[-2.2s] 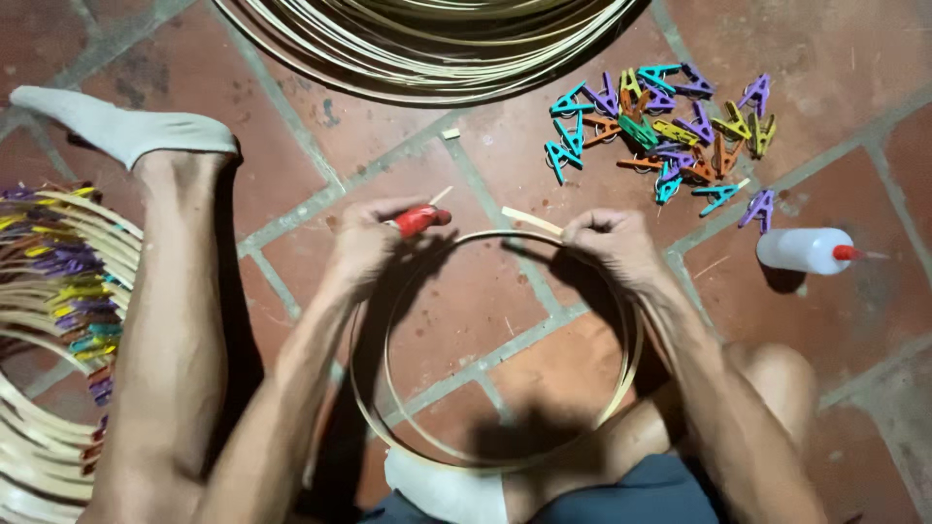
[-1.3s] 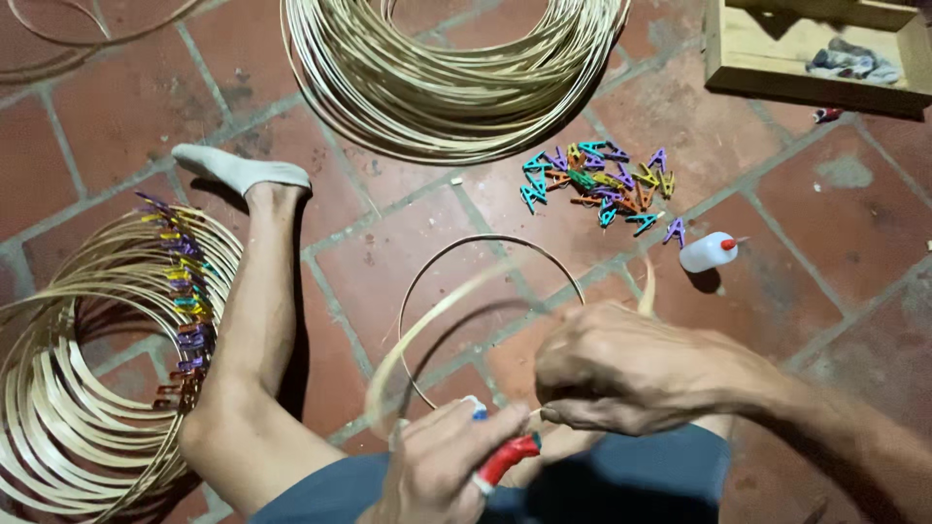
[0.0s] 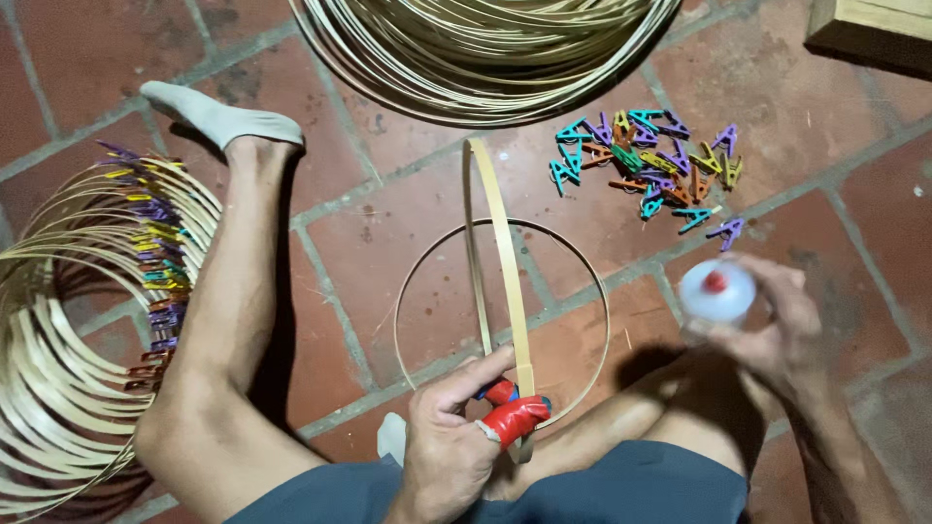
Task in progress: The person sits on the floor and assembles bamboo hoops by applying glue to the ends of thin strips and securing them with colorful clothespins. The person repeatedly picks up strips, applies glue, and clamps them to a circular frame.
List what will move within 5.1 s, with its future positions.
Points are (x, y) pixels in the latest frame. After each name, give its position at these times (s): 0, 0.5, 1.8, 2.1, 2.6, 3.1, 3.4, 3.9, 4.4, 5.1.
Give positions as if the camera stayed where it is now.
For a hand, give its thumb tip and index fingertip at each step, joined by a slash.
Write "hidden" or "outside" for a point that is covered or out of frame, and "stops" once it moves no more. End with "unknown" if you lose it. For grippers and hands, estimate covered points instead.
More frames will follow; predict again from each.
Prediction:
white glue bottle with red nozzle: (717, 293) (653, 372) (791, 283) stops
thin bamboo strip: (502, 247) (528, 255) (511, 245) (523, 254) (533, 248) (534, 251) (537, 245) (536, 237) (548, 201) (248, 222)
purple clothespin: (727, 231) (727, 231) (727, 231) (729, 249) (615, 355) (551, 413) (548, 411) (537, 395) (549, 437) (255, 430)
teal clothespin: (693, 217) (693, 217) (693, 217) (693, 217) (693, 217) (693, 217) (693, 217) (704, 220) (501, 390) (118, 447)
left hand: (537, 414)/(527, 349) (553, 422)/(541, 355) (524, 430)/(515, 365) (526, 437)/(520, 375) (531, 440)/(521, 382) (527, 450)/(526, 392) (520, 444)/(517, 387) (496, 430)/(497, 398) (529, 460)/(528, 435) (133, 499)/(152, 454)
right hand: (691, 321)/(736, 258) (640, 412)/(644, 323) (774, 307)/(805, 298) (727, 247)/(738, 257) (660, 379)/(637, 346) (601, 429)/(575, 399) (643, 329)/(618, 297) (699, 244)/(696, 234) (518, 410)/(489, 363) (621, 290)/(616, 241)

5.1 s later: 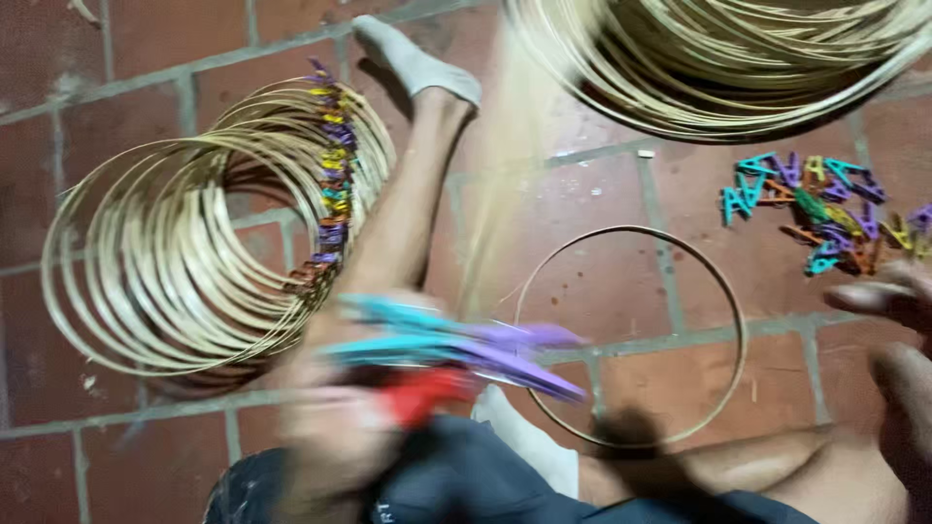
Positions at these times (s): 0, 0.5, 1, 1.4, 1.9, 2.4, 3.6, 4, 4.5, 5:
thin bamboo strip: (510, 160) outside (190, 154) hidden hidden hidden hidden hidden hidden hidden
thin bamboo strip: hidden hidden hidden (671, 145) (686, 250) (608, 327) (562, 414) (581, 438) (580, 435) (592, 407)
teal clothespin: (396, 335) (230, 322) (275, 305) stops
left hand: (381, 388)/(387, 353) (218, 341)/(225, 345) (262, 308)/(265, 292) (401, 228)/(412, 226) (497, 135)/(498, 132) (498, 216)/(500, 223) (481, 238)/(475, 228) (527, 257)/(534, 250) (550, 251)/(561, 263) (616, 263)/(621, 273)
right hand: (842, 329)/(852, 277) (672, 357)/(669, 347) (735, 203)/(728, 204) (718, 130)/(725, 139) (752, 276)/(745, 279) (837, 317)/(857, 306) (753, 310)/(755, 295) (715, 293)/(709, 290) (677, 273)/(672, 275) (660, 278)/(653, 277)

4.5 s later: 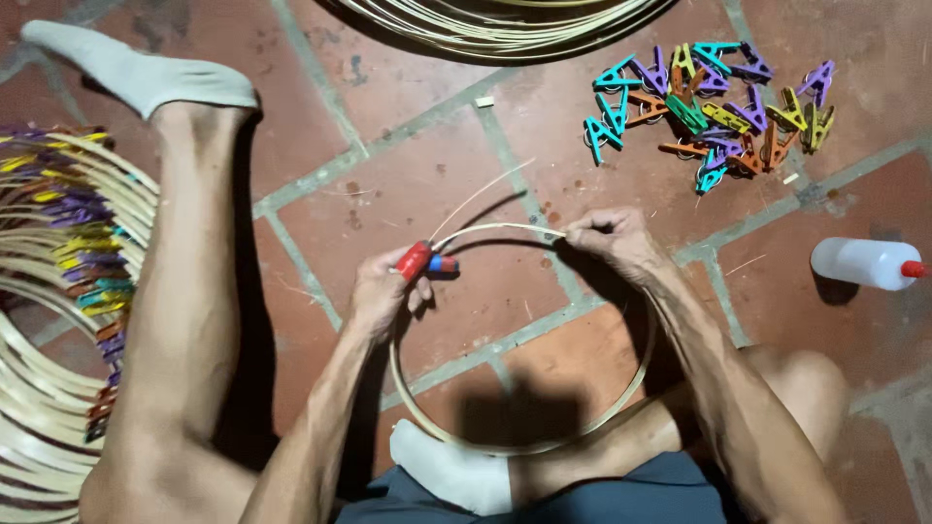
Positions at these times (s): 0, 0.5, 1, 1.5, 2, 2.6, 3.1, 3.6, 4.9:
white glue bottle with red nozzle: (865, 262) (865, 262) (865, 262) (865, 262) (865, 262) (865, 262) (865, 262) (791, 299) outside
thin bamboo strip: (495, 448) (500, 418) (505, 419) (544, 466) outside (622, 265) (429, 275) (453, 297) (514, 315)
left hand: (421, 251)/(441, 257) (500, 244)/(510, 252) (494, 207)/(505, 219) (504, 395)/(532, 365) outside outside/(569, 512) (465, 478)/(477, 433) (504, 502)/(485, 428) outside/(526, 472)
right hand: (572, 233)/(568, 235) (557, 242)/(550, 241) (556, 219)/(551, 221) (636, 395)/(627, 389) outside outside/(597, 516) (842, 295)/(895, 284) (763, 309)/(836, 265) outside/(671, 470)

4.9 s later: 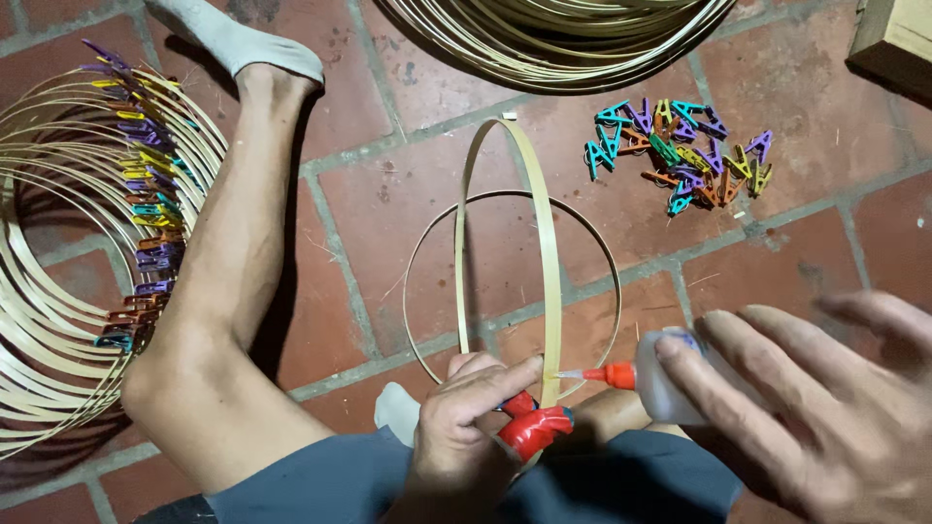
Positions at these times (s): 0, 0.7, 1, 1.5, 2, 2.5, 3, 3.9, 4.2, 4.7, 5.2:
white glue bottle with red nozzle: (670, 377) (777, 273) (765, 275) stops
thin bamboo strip: (546, 233) (600, 186) (610, 178) (620, 181) (698, 206) (674, 187) (685, 161) (622, 198) (619, 246) (197, 154) outside
teal clothespin: (679, 202) (679, 202) (679, 202) (656, 245) (574, 403) (572, 409) (565, 411) (584, 439) (586, 463) (359, 390) (124, 334)
purple clothespin: hidden (703, 180) (703, 180) (703, 180) (703, 180) (703, 180) (703, 180) (659, 293) (543, 398) (210, 359) (97, 334)
left hand: (553, 430)/(541, 363) (523, 404)/(521, 339) (512, 402)/(516, 339) (539, 401)/(535, 345) (548, 432)/(560, 380) (518, 431)/(536, 378) (522, 424)/(528, 385) (531, 436)/(540, 418) (541, 455)/(543, 434) (250, 425)/(234, 424) (83, 351)/(91, 350)
right hand: (692, 419)/(669, 337) (762, 296)/(797, 284) (709, 228)/(703, 210) (660, 254)/(675, 248) (609, 420)/(601, 396) (603, 430)/(598, 397) (617, 429)/(605, 387) (703, 283)/(691, 262) (529, 379)/(525, 366) (678, 276)/(671, 260) (579, 330)/(578, 323)

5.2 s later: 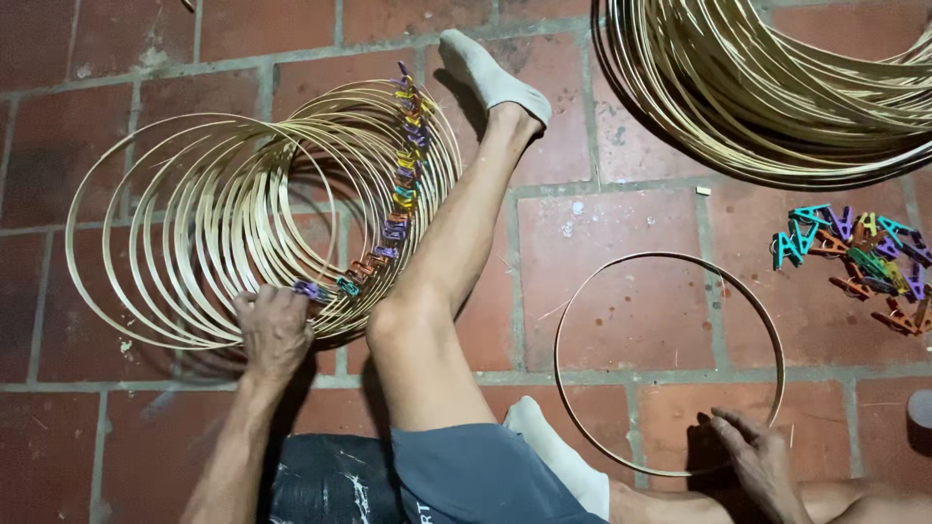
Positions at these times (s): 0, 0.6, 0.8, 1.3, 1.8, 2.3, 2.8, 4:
thin bamboo strip: (90, 175) (155, 150) hidden hidden hidden hidden hidden hidden
thin bamboo strip: hidden hidden hidden hidden hidden hidden (725, 146) (580, 241)
teal clothespin: (323, 295) (360, 288) (360, 288) (360, 288) (360, 288) (360, 288) (360, 288) hidden
purple clothespin: (307, 290) (345, 292) stops
left hand: (297, 300)/(303, 302) (363, 349)/(394, 344) (497, 381)/(562, 354) (600, 372)/(641, 328) (645, 343)/(614, 288) (636, 307)/(629, 281) (621, 302)/(635, 306) (667, 287)/(679, 283)
right hand: (720, 422)/(717, 414) (653, 392)/(643, 374) (616, 412)/(619, 386) (697, 370)/(695, 364) (651, 354)/(673, 350) (632, 347)/(640, 343) (735, 163)/(736, 159) (896, 261)/(888, 263)

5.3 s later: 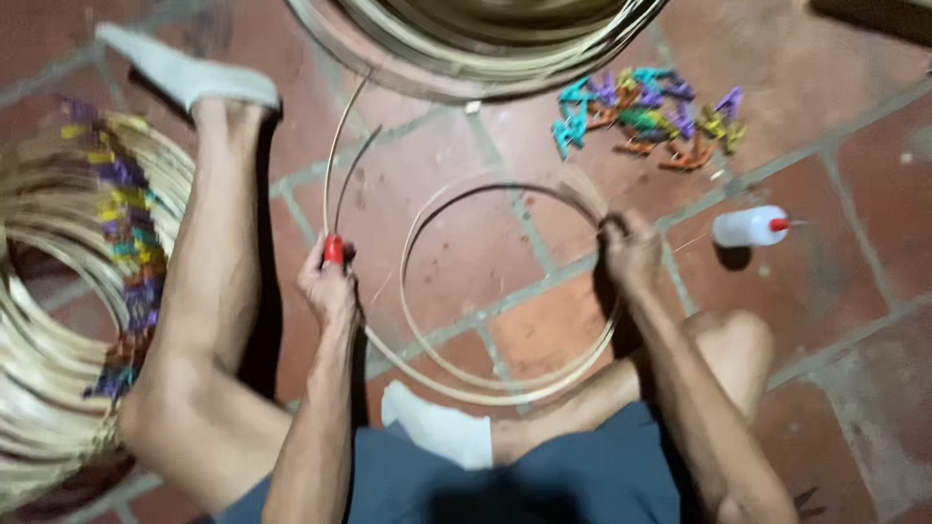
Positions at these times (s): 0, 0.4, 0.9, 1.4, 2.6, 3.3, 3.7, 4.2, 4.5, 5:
white glue bottle with red nozzle: (750, 227) (750, 227) (750, 227) (750, 227) (750, 227) (750, 227) (750, 227) (750, 227) (730, 227) (646, 363)
thin bamboo strip: (459, 394) (467, 404) (483, 413) (475, 401) (485, 431) (523, 412) (595, 235) (397, 244) (427, 254) (456, 260)
left hand: (337, 243)/(334, 230) (350, 246)/(350, 236) (387, 261)/(403, 261) (455, 218)/(468, 225) (465, 317)/(481, 293) (533, 514)/(548, 481) (539, 471)/(549, 455) (465, 401)/(463, 356) (489, 412)/(479, 355) (523, 431)/(503, 359)
right hand: (608, 222)/(608, 214) (588, 233)/(583, 224) (548, 209)/(546, 209) (527, 218)/(522, 217) (569, 309)/(567, 316) (599, 496)/(622, 476) (571, 480)/(573, 461) (761, 259)/(805, 244) (711, 238)/(743, 209) (645, 403)/(640, 322)

